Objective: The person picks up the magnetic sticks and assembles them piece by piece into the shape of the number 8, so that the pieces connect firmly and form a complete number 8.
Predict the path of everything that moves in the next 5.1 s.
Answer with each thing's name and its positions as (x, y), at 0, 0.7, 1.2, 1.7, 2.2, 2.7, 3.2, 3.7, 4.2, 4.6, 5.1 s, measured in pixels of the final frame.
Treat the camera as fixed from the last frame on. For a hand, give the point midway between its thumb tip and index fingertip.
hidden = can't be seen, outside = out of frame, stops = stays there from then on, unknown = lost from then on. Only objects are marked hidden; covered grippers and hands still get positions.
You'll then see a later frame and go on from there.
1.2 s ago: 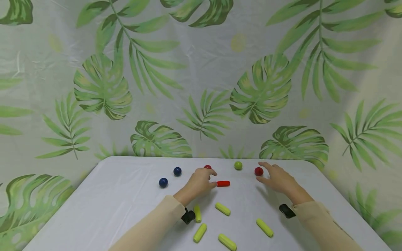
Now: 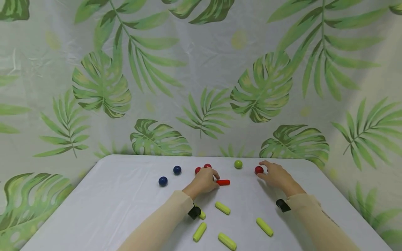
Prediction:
red magnetic ball: (259, 170) (259, 170) (259, 170) (259, 170) (259, 170) (257, 172) (254, 174) (247, 177) (239, 180) stops
right hand: (261, 168) (261, 169) (261, 169) (260, 169) (259, 170) (257, 171) (256, 173) (248, 176) (239, 180) stops

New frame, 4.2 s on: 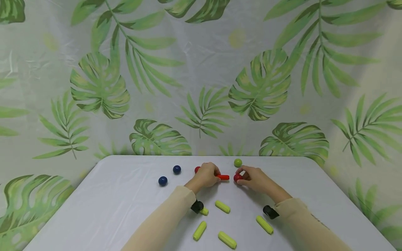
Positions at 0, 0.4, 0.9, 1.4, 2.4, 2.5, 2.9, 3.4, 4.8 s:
left hand: (223, 178) (223, 178) (223, 178) (223, 179) (224, 180) (223, 180) (220, 175) (213, 166) (205, 170)

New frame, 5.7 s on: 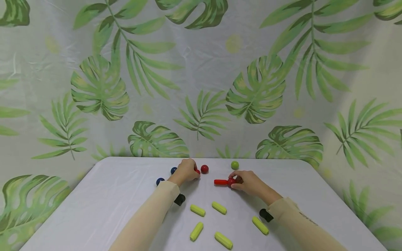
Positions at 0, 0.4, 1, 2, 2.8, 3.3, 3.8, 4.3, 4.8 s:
red magnetic ball: (197, 172) (198, 174) (204, 179) (209, 182) stops
left hand: (200, 174) (203, 175) (208, 179) (213, 181) (215, 181) (215, 181) (213, 178) (210, 178) (207, 203)

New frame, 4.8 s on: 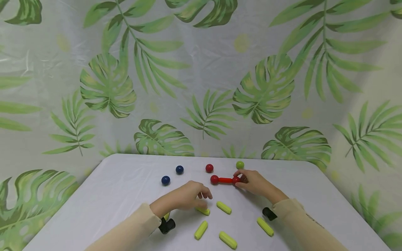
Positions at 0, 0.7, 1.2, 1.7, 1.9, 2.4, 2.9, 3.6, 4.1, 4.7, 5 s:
yellow-green magnetic stick: (203, 210) (200, 211) (199, 212) (199, 212) (199, 212) (200, 212) (202, 207) (206, 195) (210, 193) (212, 189) (212, 188)
left hand: (212, 202) (205, 211) (203, 213) (203, 212) (203, 212) (203, 213) (206, 207) (210, 194) (214, 191) (216, 188) (216, 187)
right hand: (236, 180) (237, 181) (237, 181) (237, 181) (237, 180) (234, 180) (226, 177) (220, 179) stops

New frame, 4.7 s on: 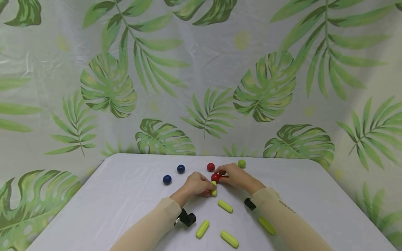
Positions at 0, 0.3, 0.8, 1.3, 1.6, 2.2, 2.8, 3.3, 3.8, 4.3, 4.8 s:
left hand: (217, 187) (217, 186) (217, 185) (217, 185) (218, 185) (218, 185) (218, 185) (218, 185) (217, 184) (213, 180) (209, 167)

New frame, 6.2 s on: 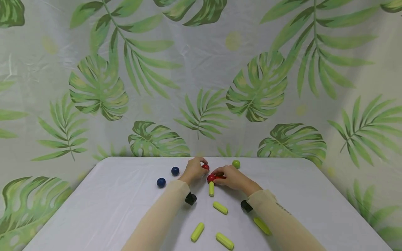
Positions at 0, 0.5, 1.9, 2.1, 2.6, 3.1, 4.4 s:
red magnetic ball: (205, 168) (205, 169) (205, 179) (208, 184) (209, 193) stops
left hand: (210, 167) (209, 168) (208, 179) (210, 184) (211, 193) (212, 195) (214, 195)

